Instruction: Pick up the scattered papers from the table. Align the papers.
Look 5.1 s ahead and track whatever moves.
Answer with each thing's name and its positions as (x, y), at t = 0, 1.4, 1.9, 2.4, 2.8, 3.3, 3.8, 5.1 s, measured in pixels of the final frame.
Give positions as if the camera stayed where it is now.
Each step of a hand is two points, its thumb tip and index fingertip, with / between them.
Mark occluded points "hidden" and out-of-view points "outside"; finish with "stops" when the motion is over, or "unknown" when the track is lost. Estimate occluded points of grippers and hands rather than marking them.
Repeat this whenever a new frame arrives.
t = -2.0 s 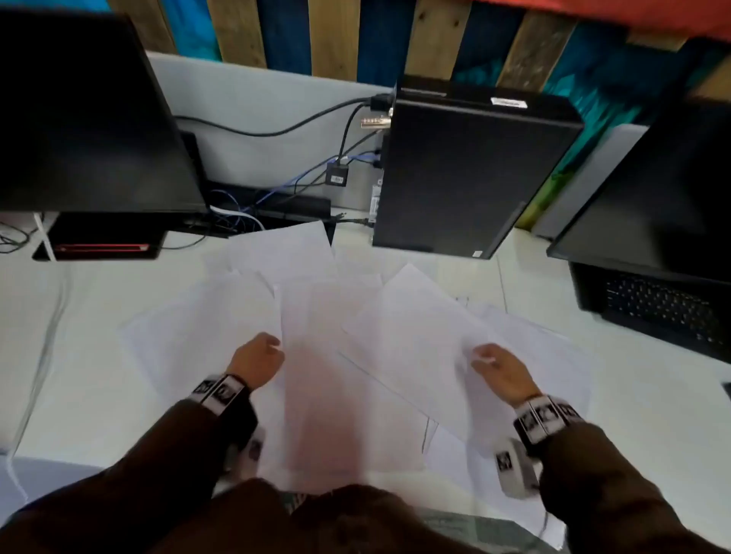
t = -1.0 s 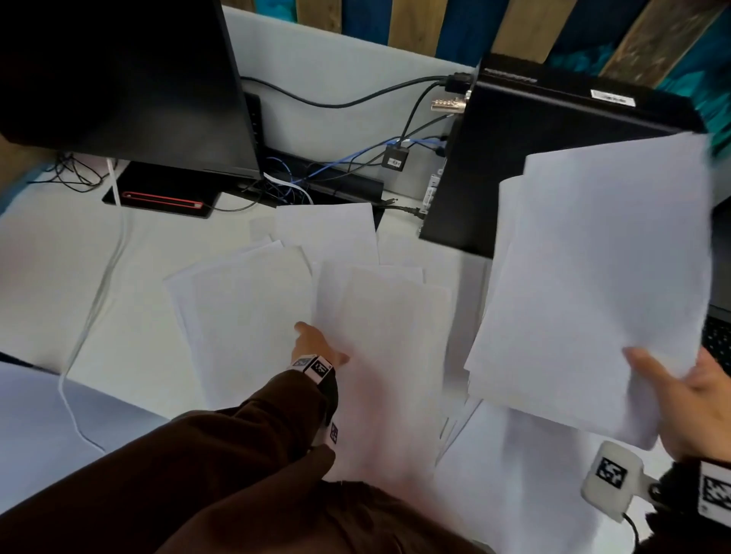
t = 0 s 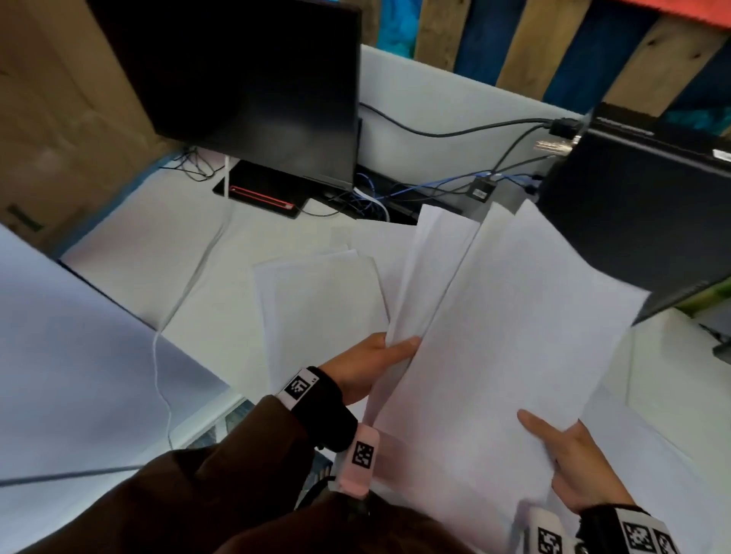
stack of white papers: (503, 360) (364, 315) (284, 321) (209, 326) (282, 289) (357, 289) (593, 412) (561, 399)
white paper sheet: (383, 246) (383, 246) (383, 246) (375, 289) (413, 255) hidden hidden hidden
white paper sheet: hidden (490, 325) (490, 325) (490, 325) (490, 325) (490, 325) (438, 297) hidden
left hand: (420, 338)/(437, 351) (281, 320)/(314, 327) unknown
right hand: (518, 413)/(511, 399) (419, 350)/(416, 330) unknown

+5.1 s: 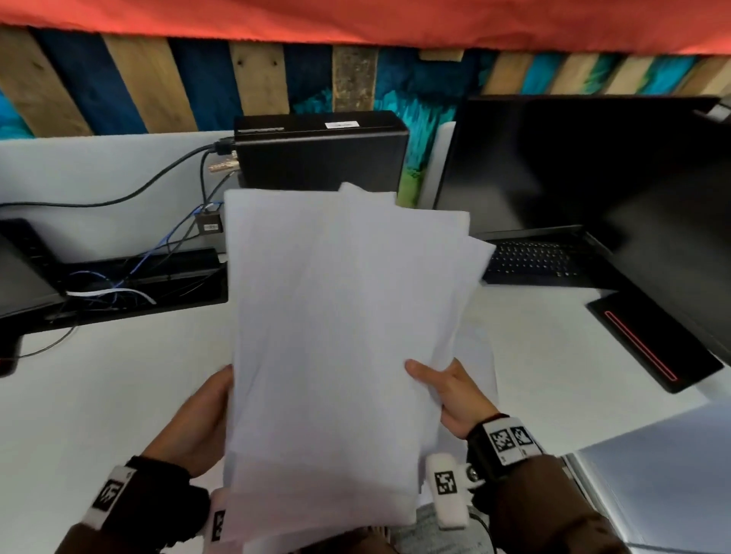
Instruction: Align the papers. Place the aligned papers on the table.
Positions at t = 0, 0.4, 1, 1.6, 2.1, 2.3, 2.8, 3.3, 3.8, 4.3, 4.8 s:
stack of white papers: (337, 354) (254, 353) (207, 377) (349, 334) (302, 301) (275, 250) (279, 320) (275, 328) (269, 348) (277, 338) (269, 297)
small pile of white papers: (474, 360) (474, 360) (417, 394) hidden hidden hidden hidden hidden hidden hidden hidden
left hand: (245, 355)/(282, 365) (212, 418)/(217, 401) (193, 445)/(195, 427) (272, 344)/(288, 339) (242, 361)/(224, 333) (216, 347)/(170, 310) (227, 346)/(217, 331) (223, 338)/(203, 323) (158, 294)/(170, 292) (239, 283)/(198, 240) (185, 275)/(190, 268)

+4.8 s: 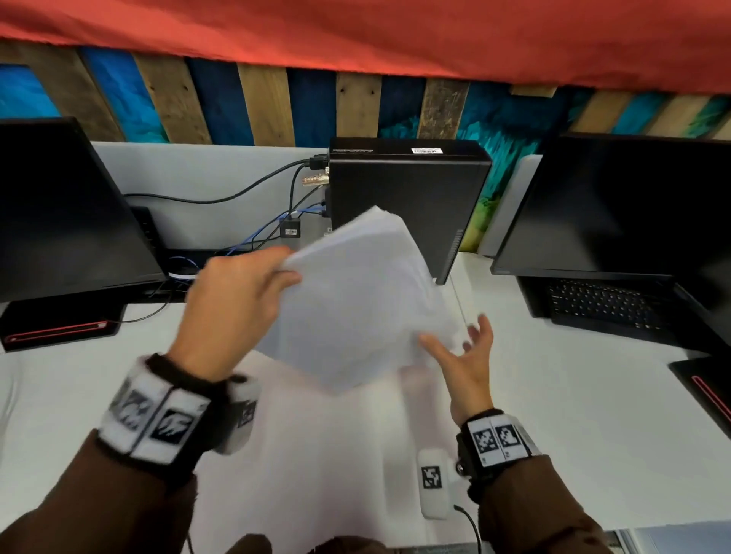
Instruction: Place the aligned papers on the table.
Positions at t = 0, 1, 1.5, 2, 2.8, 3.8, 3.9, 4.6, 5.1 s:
stack of white papers: (354, 303) (343, 362) (347, 361) (345, 358) (349, 355) (344, 319) (343, 336) stops
left hand: (289, 272)/(292, 267) (250, 374)/(248, 377) (255, 349)/(255, 336) (241, 330)/(254, 330) (311, 336)/(333, 325) (291, 334)/(287, 318) (294, 342)/(281, 321) (290, 322)/(276, 302) (261, 267)/(278, 264)
right hand: (420, 336)/(469, 317) (430, 373)/(430, 363) (435, 351)/(440, 339) (443, 327)/(443, 328) (428, 340)/(451, 316) (392, 332)/(389, 321) (395, 336)/(394, 321) (402, 319)/(400, 304) (422, 268)/(422, 294)

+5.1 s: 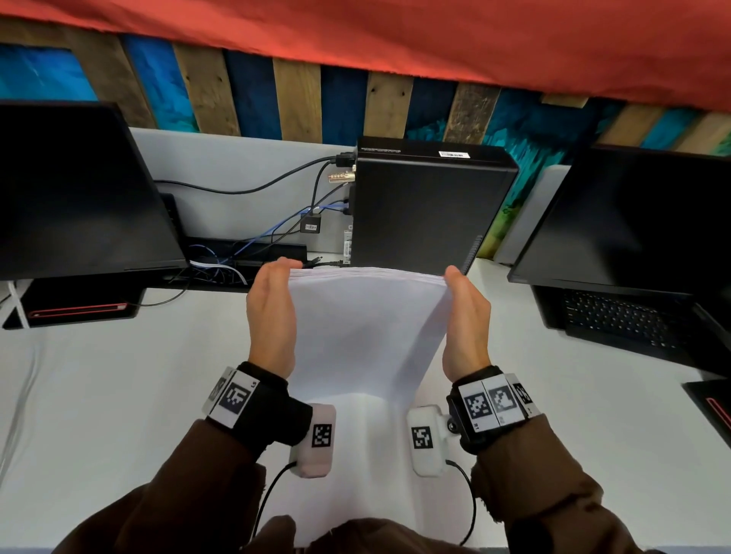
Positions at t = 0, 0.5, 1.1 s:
stack of white papers: (363, 331) (364, 333) (249, 358)
left hand: (292, 259)/(308, 257) (310, 352)/(304, 330) (184, 345)/(177, 342)
right hand: (448, 270)/(447, 296) (412, 339)/(422, 317) (291, 348)/(290, 342)

